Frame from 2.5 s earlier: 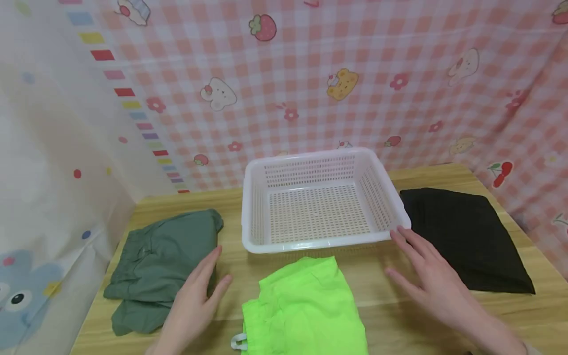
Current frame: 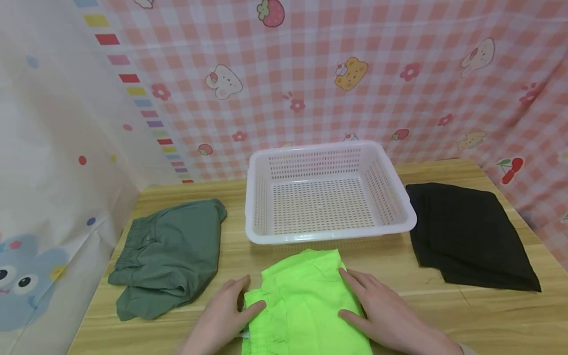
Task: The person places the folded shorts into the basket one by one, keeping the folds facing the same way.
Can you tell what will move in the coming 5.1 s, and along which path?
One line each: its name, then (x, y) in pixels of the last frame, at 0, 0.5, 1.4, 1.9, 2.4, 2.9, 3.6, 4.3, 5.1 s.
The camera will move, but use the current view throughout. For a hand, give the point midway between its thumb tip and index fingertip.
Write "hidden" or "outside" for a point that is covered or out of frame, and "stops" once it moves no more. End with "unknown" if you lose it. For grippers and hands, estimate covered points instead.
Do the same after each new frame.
left hand: (259, 284) (267, 289) (279, 293) (281, 284) (280, 279) (286, 285) (285, 282) (282, 283) (278, 281)

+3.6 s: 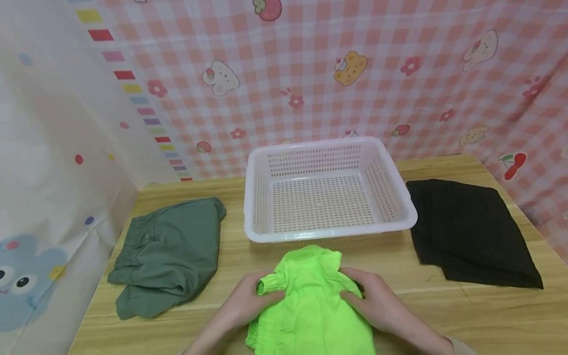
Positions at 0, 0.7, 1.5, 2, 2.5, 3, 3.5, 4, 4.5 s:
neon green folded shorts: (311, 301) (311, 300) (310, 299) (310, 299) (311, 298) (312, 293) (313, 285) (314, 272) (315, 260)
left hand: (285, 280) (281, 281) (277, 279) (277, 278) (276, 280) (277, 276) (277, 268) (277, 255) (277, 243)
right hand: (331, 277) (332, 276) (335, 273) (336, 270) (338, 269) (341, 266) (343, 253) (345, 240) (346, 229)

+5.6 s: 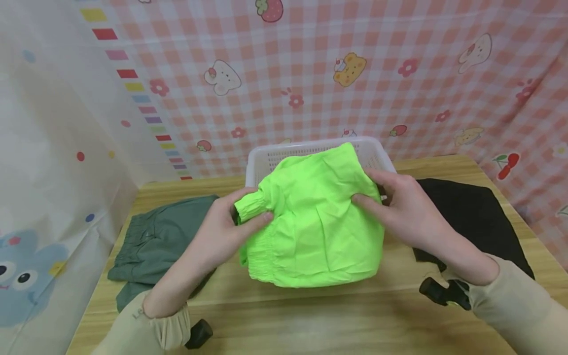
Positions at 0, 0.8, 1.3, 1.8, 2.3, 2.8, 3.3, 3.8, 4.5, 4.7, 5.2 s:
neon green folded shorts: (315, 218) (314, 197) (315, 184) (316, 172) (316, 168) (318, 172) (319, 173) (319, 183) (320, 191) stops
left hand: (272, 205) (265, 184) (267, 172) (272, 161) (274, 156) (278, 158) (281, 162) (284, 171) (283, 183) (283, 186) (279, 183)
right hand: (345, 190) (343, 165) (346, 154) (346, 146) (342, 142) (340, 145) (337, 147) (336, 161) (335, 172) stops

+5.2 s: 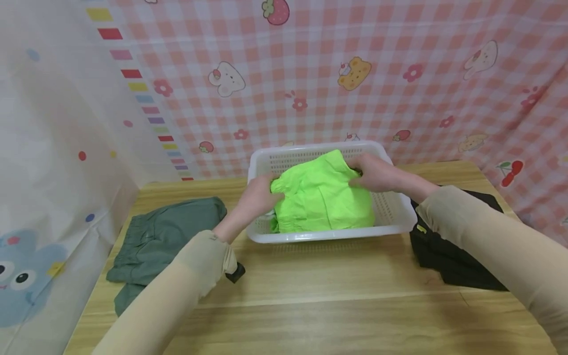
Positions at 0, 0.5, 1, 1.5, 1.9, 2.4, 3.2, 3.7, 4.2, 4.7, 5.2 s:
left hand: (281, 186) (283, 185) (285, 194) (289, 206) (288, 206) (288, 206) (290, 195) (287, 198) (270, 209) (253, 219) (232, 227)
right hand: (340, 178) (344, 179) (346, 182) (349, 196) (347, 193) (352, 205) (345, 182) (336, 188) (327, 203) (315, 215) (296, 226)

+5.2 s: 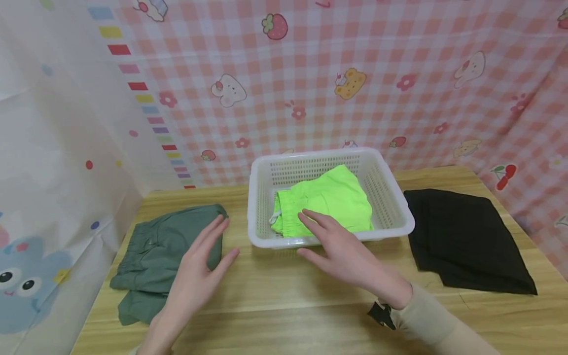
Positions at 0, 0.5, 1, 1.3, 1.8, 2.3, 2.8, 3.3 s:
left hand: (235, 231) (221, 237) (210, 239) (203, 239) (186, 239) (174, 241) (166, 241) (159, 243)
right hand: (296, 229) (278, 237) (261, 243) (251, 249) (228, 266) (218, 274) (220, 267) (222, 257)

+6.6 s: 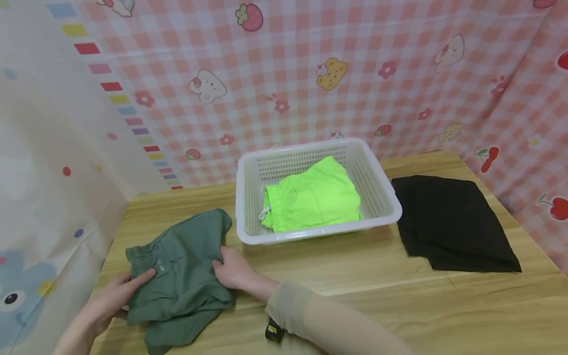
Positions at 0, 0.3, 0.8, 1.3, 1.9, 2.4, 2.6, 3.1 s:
dark gray-green folded shorts: (181, 276) (184, 277) (188, 278) (190, 276) (193, 276) (194, 279) (195, 279) (190, 280)
left hand: (156, 268) (161, 267) (181, 267) (184, 259) (188, 262) (174, 266) (177, 268) (172, 268)
right hand: (219, 249) (216, 252) (212, 258) (210, 257) (213, 256) (235, 266) (233, 262) (228, 261)

